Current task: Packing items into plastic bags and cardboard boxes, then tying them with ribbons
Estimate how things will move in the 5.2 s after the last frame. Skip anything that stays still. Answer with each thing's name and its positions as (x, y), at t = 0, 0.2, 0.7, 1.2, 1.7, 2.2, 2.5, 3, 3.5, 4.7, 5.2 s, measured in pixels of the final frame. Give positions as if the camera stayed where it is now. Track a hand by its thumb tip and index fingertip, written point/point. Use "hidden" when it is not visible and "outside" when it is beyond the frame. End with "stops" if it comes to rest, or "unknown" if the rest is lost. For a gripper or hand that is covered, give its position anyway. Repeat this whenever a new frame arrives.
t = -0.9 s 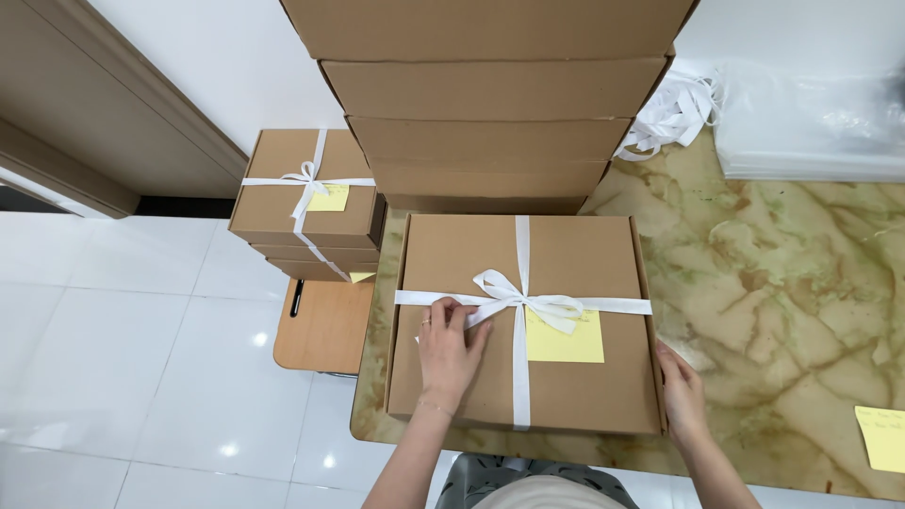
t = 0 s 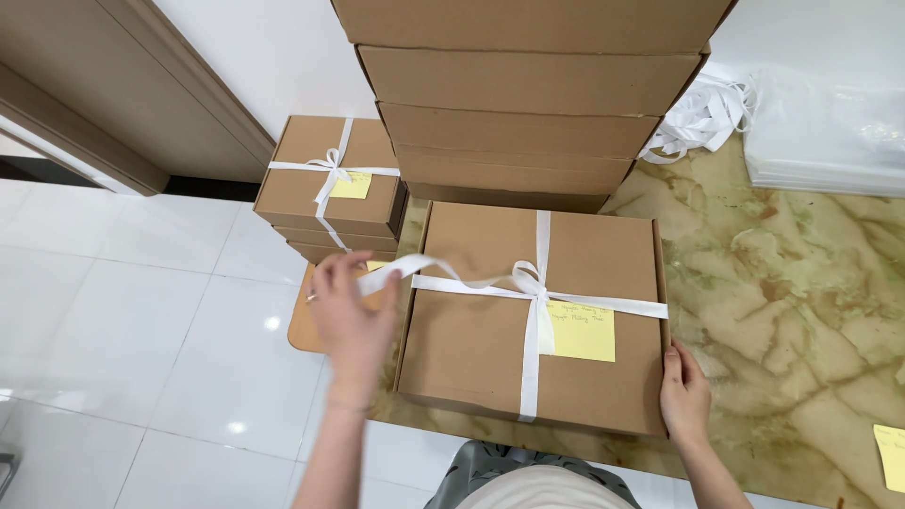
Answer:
white ribbon: (537, 293) (540, 294) (545, 292) (539, 297) (544, 302) (549, 302) (554, 300) (553, 300) (553, 300) (527, 299) (510, 309)
left hand: (397, 270)/(385, 263) (531, 302)/(535, 278) (541, 389)/(530, 393) (536, 299)/(532, 296) (532, 298)/(535, 291) (539, 298)/(543, 294) (567, 282)/(563, 282) (549, 304)/(544, 300) (549, 301)/(544, 300) (518, 301)/(516, 295) (495, 319)/(488, 316)
right hand: (674, 352)/(667, 348) (675, 352)/(670, 343) (674, 352)/(663, 345) (580, 297)/(582, 288) (578, 298)/(580, 288) (569, 302)/(575, 285) (577, 304)/(580, 279) (563, 298)/(566, 293) (561, 304)/(565, 299) (560, 305)/(564, 297) (557, 312)/(561, 300)

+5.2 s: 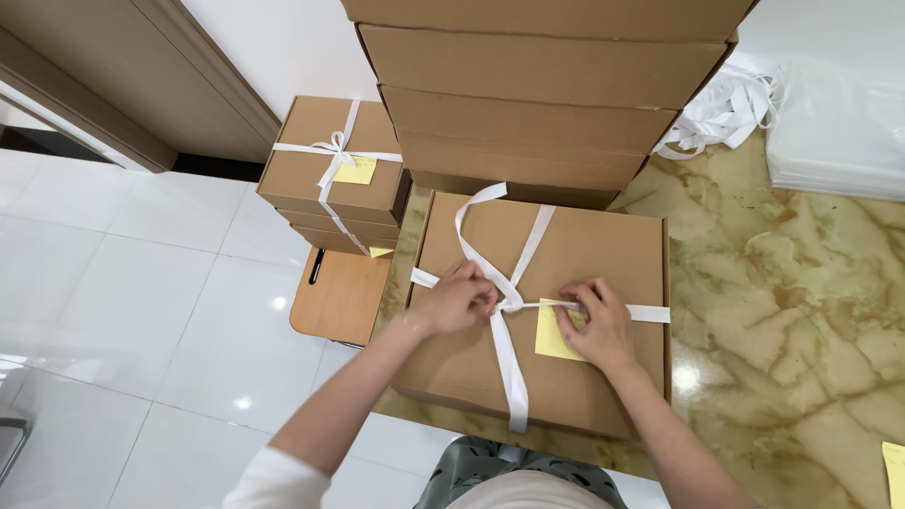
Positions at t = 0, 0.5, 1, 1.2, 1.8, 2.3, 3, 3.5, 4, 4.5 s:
yellow sticky note with handwriting: (559, 331) (559, 331) (559, 331) (559, 331) (559, 331) (559, 331) (559, 331) (559, 331) (575, 331) (593, 331)
left hand: (494, 312)/(488, 310) (493, 304)/(510, 290) (553, 409)/(551, 406) (505, 315)/(513, 302) (516, 311)/(517, 298) (528, 284)/(518, 294) (509, 303)/(497, 292) (535, 446)/(530, 444) (566, 362)/(561, 336) (587, 357)/(584, 332)
right hand: (559, 308)/(563, 296) (559, 309)/(563, 300) (562, 310)/(567, 291) (561, 312)/(566, 288) (565, 308)/(566, 287) (569, 318)/(573, 302) (584, 332)/(577, 321) (577, 301)/(582, 303) (599, 346)/(618, 346) (602, 344)/(610, 342)

